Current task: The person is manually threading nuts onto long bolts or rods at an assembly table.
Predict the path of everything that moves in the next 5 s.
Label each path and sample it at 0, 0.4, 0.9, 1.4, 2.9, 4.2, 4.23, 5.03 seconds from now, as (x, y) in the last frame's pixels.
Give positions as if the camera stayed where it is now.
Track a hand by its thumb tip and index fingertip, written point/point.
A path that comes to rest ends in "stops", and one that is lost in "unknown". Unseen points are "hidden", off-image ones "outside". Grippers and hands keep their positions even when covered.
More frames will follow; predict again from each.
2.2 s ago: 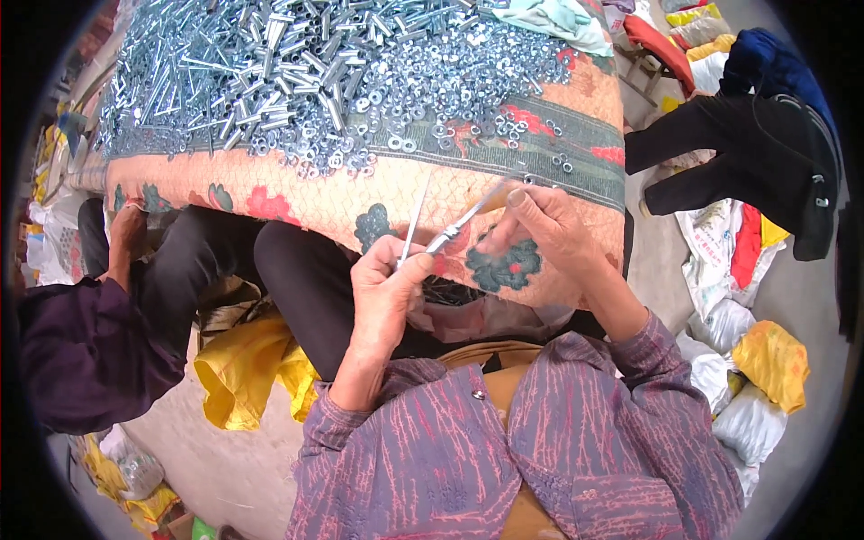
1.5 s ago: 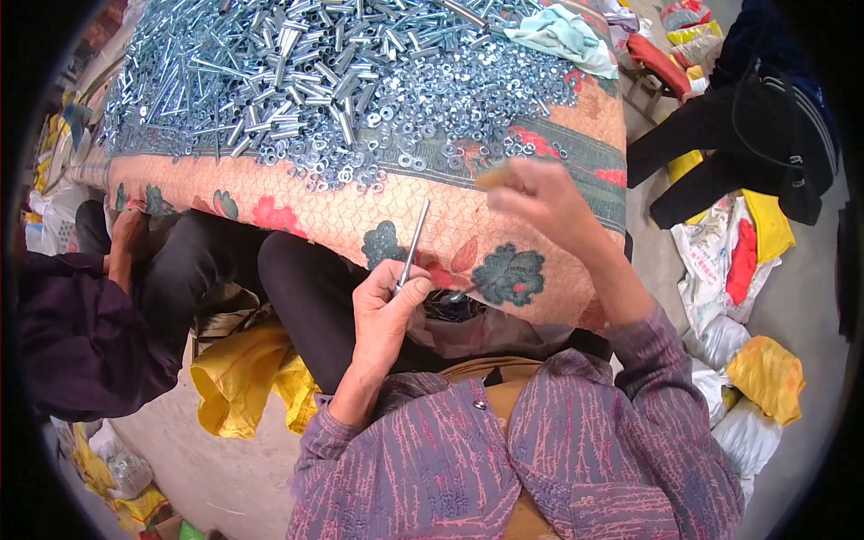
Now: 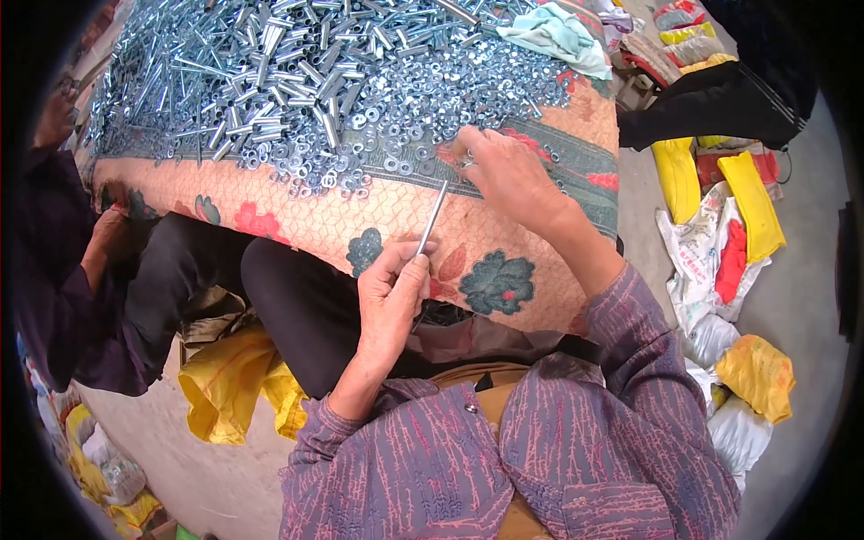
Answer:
long silver bolt: (429, 227) (443, 230) (454, 231) (446, 224) (521, 197) (472, 191) (468, 185) (468, 223)
left hand: (422, 256)/(433, 248) (433, 261)/(443, 252) (443, 263)/(447, 258) (443, 260)/(442, 234) (478, 221)/(485, 215) (444, 233)/(456, 248) (451, 237)/(462, 252) (436, 250)/(448, 255)
right hand: (469, 166)/(470, 151) (494, 162)/(493, 163) (492, 178)/(484, 177) (527, 163)/(522, 141) (525, 213)/(523, 207) (500, 208)/(485, 185) (502, 208)/(486, 187) (475, 226)/(462, 216)

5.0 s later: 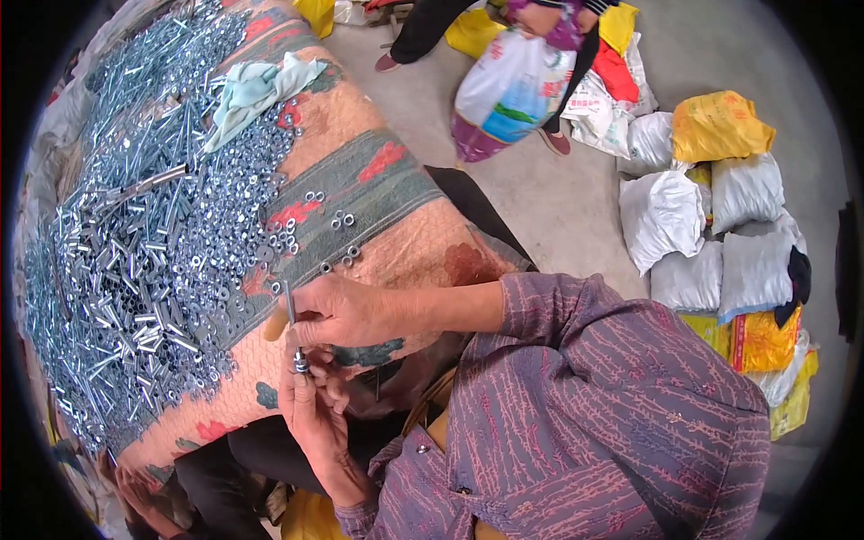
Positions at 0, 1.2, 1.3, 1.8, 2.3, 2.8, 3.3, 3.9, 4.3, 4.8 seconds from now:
long silver bolt: hidden hidden hidden hidden hidden (256, 317) (269, 346) (294, 349) (239, 393) (233, 321)
short metal sleeve: hidden hidden hidden hidden hidden (224, 341) (245, 353) (284, 353) (276, 393) hidden
left hand: (293, 367)/(310, 357) (376, 384)/(373, 381) (379, 376)/(378, 373) (174, 347)/(172, 352) (178, 344)/(175, 342) (221, 342)/(215, 329) (238, 352)/(235, 341) (297, 346)/(293, 344) (270, 378)/(272, 372) (240, 350)/(234, 359)
right hand: (291, 334)/(286, 328) (301, 206)/(297, 200) (293, 189)/(291, 180) (272, 171)/(266, 165) (217, 180)/(217, 171) (280, 320)/(256, 304) (293, 348)/(287, 338) (267, 300)/(269, 318) (244, 306)/(231, 296) (256, 274)/(251, 267)

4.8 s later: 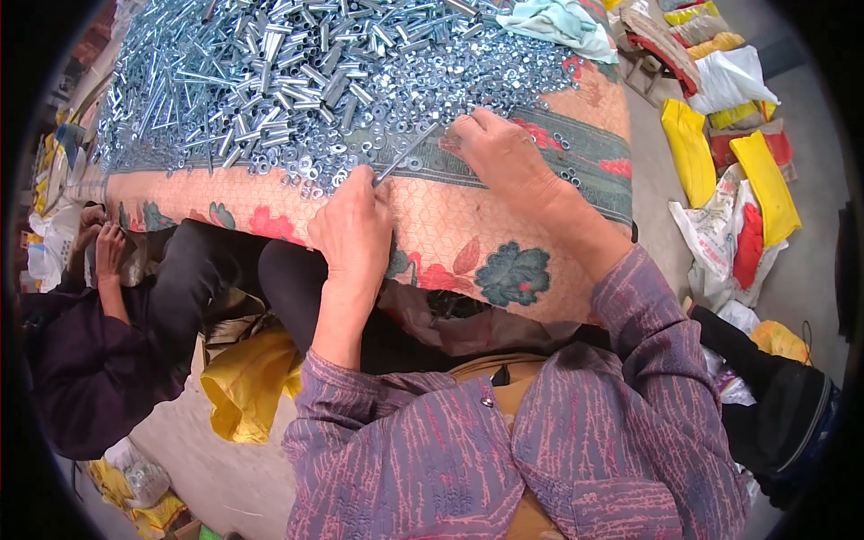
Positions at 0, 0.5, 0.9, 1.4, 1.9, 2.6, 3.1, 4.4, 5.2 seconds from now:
long silver bolt: (400, 158) (392, 143) (395, 138) (418, 171) (440, 203) (442, 204) (466, 210) (485, 219) (492, 195)
left hand: (380, 186)/(365, 188) (380, 177)/(365, 183) (391, 180)/(377, 185) (407, 209)/(417, 217) (427, 239)/(438, 246) (430, 240)/(438, 251) (447, 244)/(448, 252) (455, 250)/(457, 261) (463, 239)/(473, 225)
right hand: (460, 144)/(463, 135) (473, 150)/(470, 144) (489, 137)/(488, 134) (491, 144)/(493, 138) (499, 144)/(496, 138) (478, 165)/(473, 158) (506, 154)/(504, 165) (513, 192)/(509, 180) (486, 212)/(472, 197)

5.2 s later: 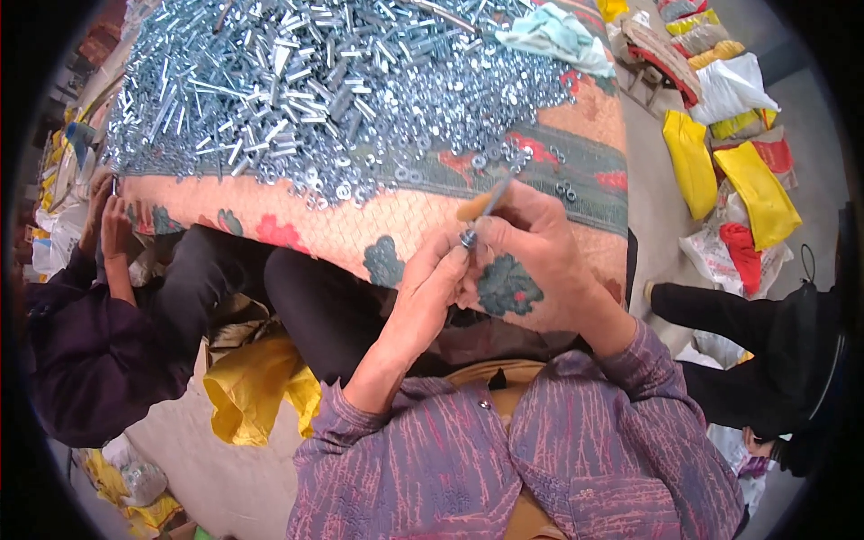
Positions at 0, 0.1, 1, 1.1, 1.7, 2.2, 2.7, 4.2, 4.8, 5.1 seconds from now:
long silver bolt: (487, 209) (489, 203) (506, 219) (476, 206) (496, 275) hidden hidden hidden hidden hidden
pale turquoise cloth: (556, 38) (556, 38) (556, 38) (556, 38) (556, 38) (556, 38) (553, 13) (554, 20) stops
metal hand rake: (443, 15) (443, 15) (443, 15) (443, 15) (443, 15) (443, 15) (443, 15) outside outside (478, 12)
left hand: (460, 250)/(470, 238) (456, 247)/(468, 253) (473, 263)/(486, 269) (456, 255)/(474, 261) (448, 310)/(460, 312) (455, 319)/(459, 300) (473, 331)/(477, 319) (481, 334)/(479, 328) (484, 325)/(483, 318) (477, 318)/(480, 305)
right hand: (481, 225)/(468, 210) (480, 233)/(465, 216) (508, 211)/(489, 204) (509, 213)/(493, 205) (474, 294)/(471, 292) (569, 65)/(587, 40) (596, 2)/(591, 3) outside (505, 53)/(477, 9) (526, 87)/(504, 33)

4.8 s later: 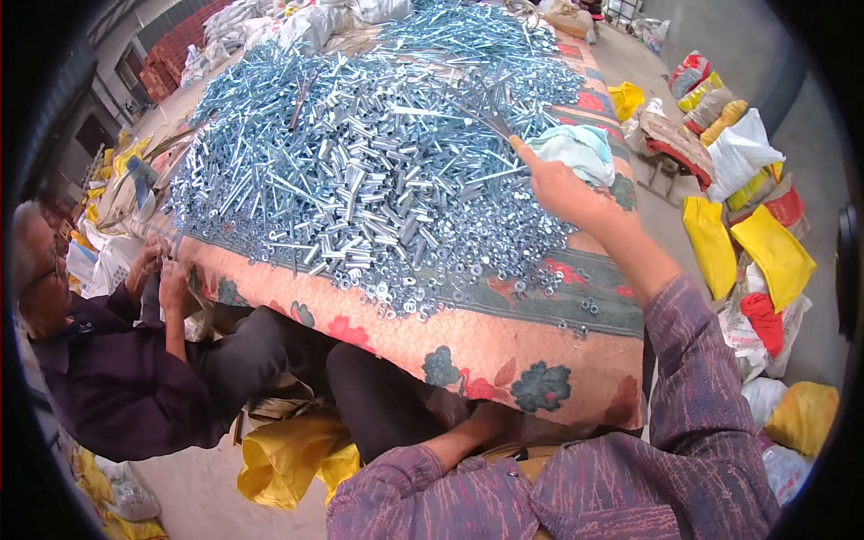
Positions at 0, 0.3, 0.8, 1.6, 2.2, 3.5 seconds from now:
metal hand rake: (501, 126) (524, 148) (555, 185) (558, 169) (530, 150) (530, 150)
left hand: (516, 419)/(514, 413) (510, 412)/(513, 401) (513, 432)/(519, 415) (507, 298)/(499, 254) (503, 295)/(492, 261) (492, 289)/(483, 265)
right hand: (544, 181)/(521, 139) (560, 213)/(543, 165) (585, 245)/(578, 196) (572, 216)/(564, 172) (493, 168)/(463, 145) (513, 100)/(506, 92)

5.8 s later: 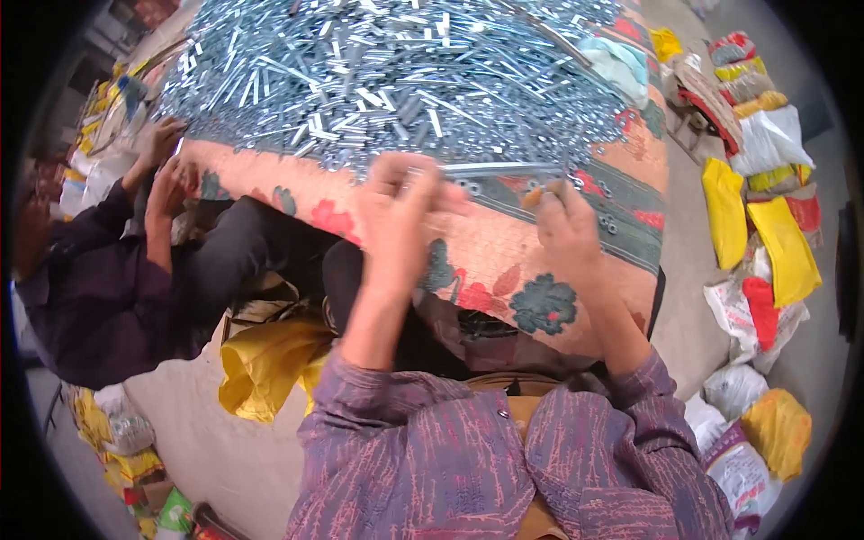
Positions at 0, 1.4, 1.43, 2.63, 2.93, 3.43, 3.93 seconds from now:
bunch of long silver bolts: (506, 170) (503, 203) (505, 204) (509, 182) (512, 190) (504, 188) (526, 143)
long silver bolt: hidden (480, 214) (482, 214) (459, 143) (455, 148) (450, 144) (438, 140)
short metal sleeve: hidden (427, 191) (429, 193) (434, 169) (429, 175) hidden hidden
left hand: (439, 170)/(442, 171) (433, 197)/(439, 192) (432, 198)/(439, 193) (451, 170)/(448, 172) (443, 184)/(448, 180) (454, 184)/(450, 188) (490, 178)/(487, 190)
right hand: (527, 203)/(523, 201) (511, 242)/(503, 227) (512, 244)/(504, 229) (518, 205)/(514, 203) (519, 216)/(515, 210) (518, 208)/(513, 217) (527, 173)/(516, 184)

